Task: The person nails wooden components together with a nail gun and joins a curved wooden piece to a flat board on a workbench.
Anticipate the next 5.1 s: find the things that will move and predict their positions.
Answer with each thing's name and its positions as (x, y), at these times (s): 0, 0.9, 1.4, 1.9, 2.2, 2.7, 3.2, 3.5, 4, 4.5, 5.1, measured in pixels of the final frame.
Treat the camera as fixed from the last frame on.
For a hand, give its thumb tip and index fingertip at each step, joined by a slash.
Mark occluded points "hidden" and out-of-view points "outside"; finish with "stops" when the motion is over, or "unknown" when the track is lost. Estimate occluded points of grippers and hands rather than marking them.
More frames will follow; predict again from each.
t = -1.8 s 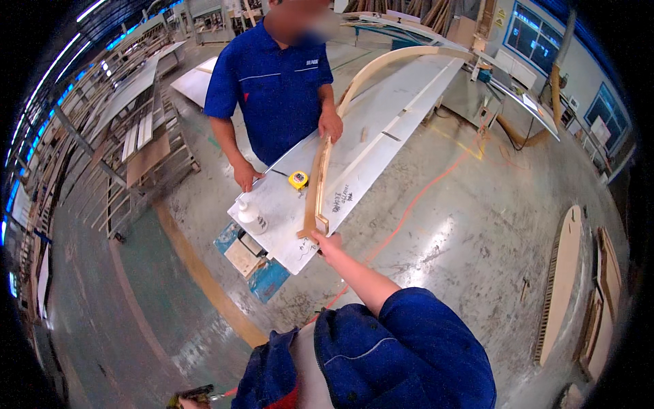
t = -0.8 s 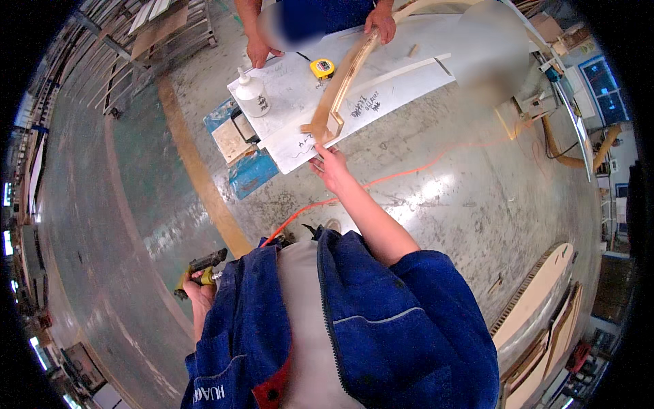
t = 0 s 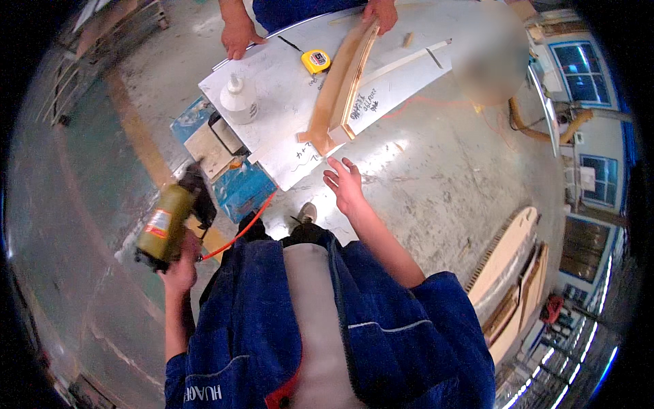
yellow and black pneumatic nail gun: (174, 219) (238, 222) (240, 222) (221, 225) (219, 228) (229, 224) (236, 227) (246, 220) stops
long curved wooden piece: (363, 41) (347, 82) (342, 97) (335, 108) (336, 108) (338, 109) (340, 105) (343, 98) (342, 100) stops
left hand: (186, 234)/(190, 239) (229, 240)/(235, 208) (231, 235)/(237, 206) (215, 249)/(210, 217) (211, 253)/(204, 218) (222, 245)/(220, 212) (226, 249)/(222, 211) (237, 236)/(240, 206) stops
right hand: (329, 156)/(342, 158) (324, 136)/(334, 148) (310, 132)/(326, 139) (315, 145)/(323, 140) (315, 145)/(320, 140) (323, 144)/(324, 141) (323, 141)/(326, 139) (325, 135)/(325, 136) (327, 145)/(327, 142) (324, 145)/(324, 141) (325, 145)/(325, 147)

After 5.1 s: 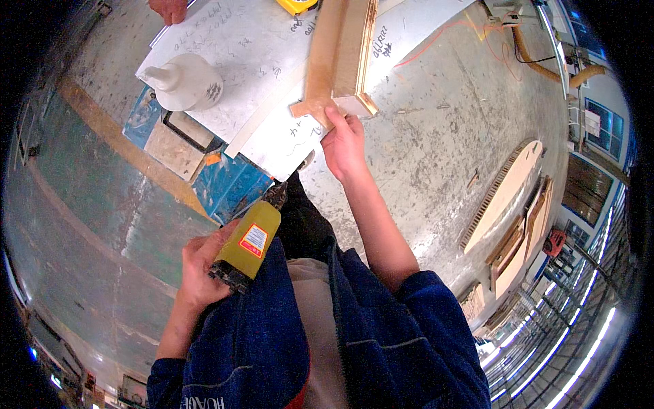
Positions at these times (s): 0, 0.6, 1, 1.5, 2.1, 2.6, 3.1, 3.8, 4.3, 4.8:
yellow and black pneumatic nail gun: (250, 241) (249, 240) (253, 244) (252, 143) (274, 101) (285, 107) (244, 190) (251, 224) stops
left hand: (246, 262)/(238, 223) (244, 258)/(236, 221) (247, 272)/(238, 233) (257, 175)/(239, 165) (273, 128)/(253, 117) (278, 131)/(252, 125) (239, 216)/(228, 189) (243, 259)/(233, 213) (237, 251)/(239, 209) (235, 253)/(235, 211)
right hand: (329, 107)/(328, 106) (313, 108)/(321, 98) (312, 97)/(324, 93) (312, 102)/(316, 93) (303, 96)/(312, 89) (301, 99)/(314, 89) (329, 105)/(333, 96) (324, 119)/(332, 116) (335, 104)/(343, 101) (343, 131)/(355, 122)

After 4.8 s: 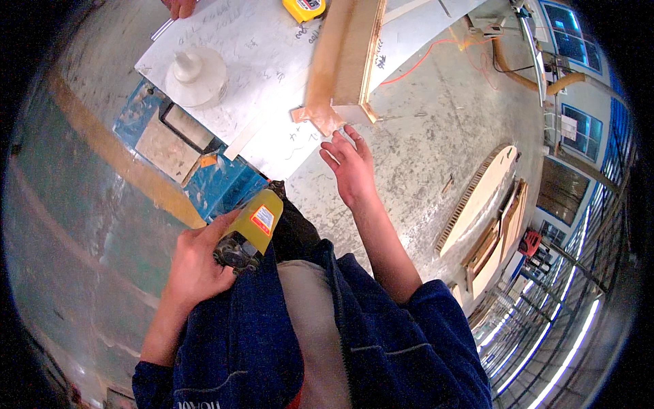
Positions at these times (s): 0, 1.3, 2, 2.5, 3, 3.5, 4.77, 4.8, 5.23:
yellow and black pneumatic nail gun: (251, 228) (301, 255) (302, 235) (295, 208) (302, 200) (309, 190) (292, 209) (291, 212) (294, 217)
left hand: (234, 256)/(235, 213) (320, 267)/(308, 266) (320, 241)/(315, 248) (312, 223)/(294, 215) (309, 226)/(293, 202) (314, 218)/(300, 194) (315, 225)/(298, 217) stops
right hand: (338, 137)/(346, 128) (400, 148)/(396, 138) (374, 137)/(366, 119) (362, 127)/(353, 113) (384, 126)/(379, 102) (393, 122)/(363, 80) (390, 93)/(354, 71) (390, 91)/(353, 68) (387, 114)/(355, 89)

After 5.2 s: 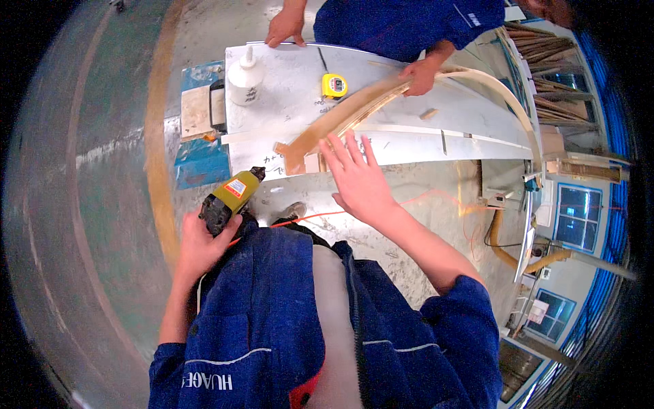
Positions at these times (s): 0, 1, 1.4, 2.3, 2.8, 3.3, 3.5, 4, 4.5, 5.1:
yellow and black pneumatic nail gun: (229, 200) (152, 163) (133, 152) (460, 167) (464, 133) (459, 125) (457, 126) (460, 128) stops
long curved wooden piece: (399, 84) (399, 84) (399, 84) (399, 84) (399, 84) (399, 84) (399, 84) (427, 80) (432, 80) (396, 90)
left hand: (237, 220)/(229, 209) (161, 166)/(162, 173) (116, 166)/(131, 191) (435, 183)/(433, 174) (386, 202)/(382, 193) (347, 202)/(337, 199) (300, 180)/(279, 181) (292, 163)/(275, 167) (291, 170)/(274, 167) (287, 185)/(280, 174)
right hand: (340, 181)/(325, 147) (336, 170)/(322, 156) (331, 170)/(323, 146) (449, 193)/(464, 179) (461, 155)/(469, 138) (454, 145)/(464, 131) (451, 146)/(460, 132) (456, 145)/(464, 133) (449, 163)/(458, 153) (404, 157)/(410, 138)

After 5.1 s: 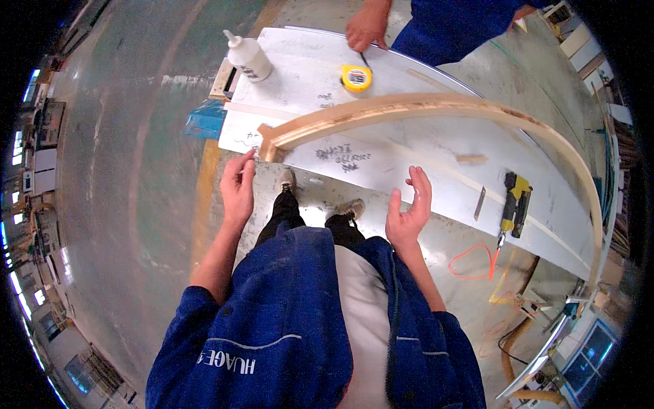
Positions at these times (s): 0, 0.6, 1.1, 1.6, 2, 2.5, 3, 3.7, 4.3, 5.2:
long curved wooden piece: (450, 103) (450, 103) (450, 103) (450, 103) (450, 103) (405, 104) (352, 81) (313, 125) (301, 137) (299, 136)
left hand: (254, 165)/(255, 153) (269, 175)/(276, 144) (268, 187)/(279, 153) (281, 181)/(282, 150) (288, 178)/(277, 159) (289, 175)/(279, 162) (287, 179)/(279, 156) (260, 148)/(266, 132) (262, 150)/(259, 132) (269, 167)/(265, 124)
right hand: (397, 191)/(411, 169) (310, 105)/(313, 83) (312, 105)/(308, 85) (309, 105)/(305, 87) (316, 111)/(314, 94) (317, 108)/(314, 92) (307, 112)/(307, 94) (334, 106)/(341, 80) (323, 131)/(323, 108) (321, 135)/(326, 114)

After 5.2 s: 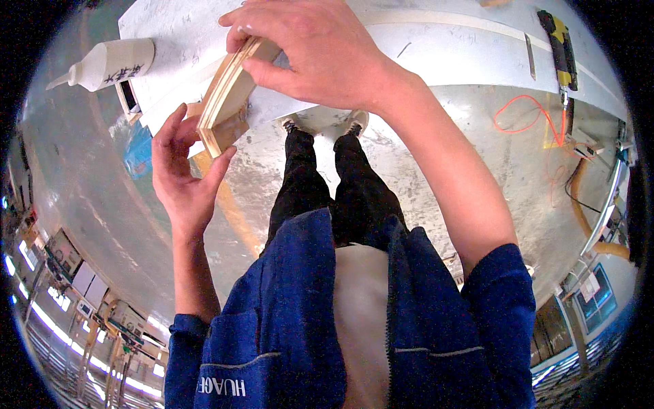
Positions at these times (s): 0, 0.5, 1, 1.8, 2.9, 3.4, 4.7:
long curved wooden piece: (229, 90) (220, 98) outside outside hidden hidden hidden
left hand: (232, 150)/(183, 108) (220, 153)/(201, 130) (229, 152)/(209, 131) (221, 121)/(223, 115) (251, 153)/(222, 112) (231, 113)/(230, 90) (211, 76)/(218, 61)
right hand: (260, 62)/(244, 27) (226, 84)/(204, 70) (225, 118)/(204, 106) (235, 111)/(226, 92) (227, 103)/(237, 81) (316, 90)/(320, 66) (376, 229)/(375, 227)

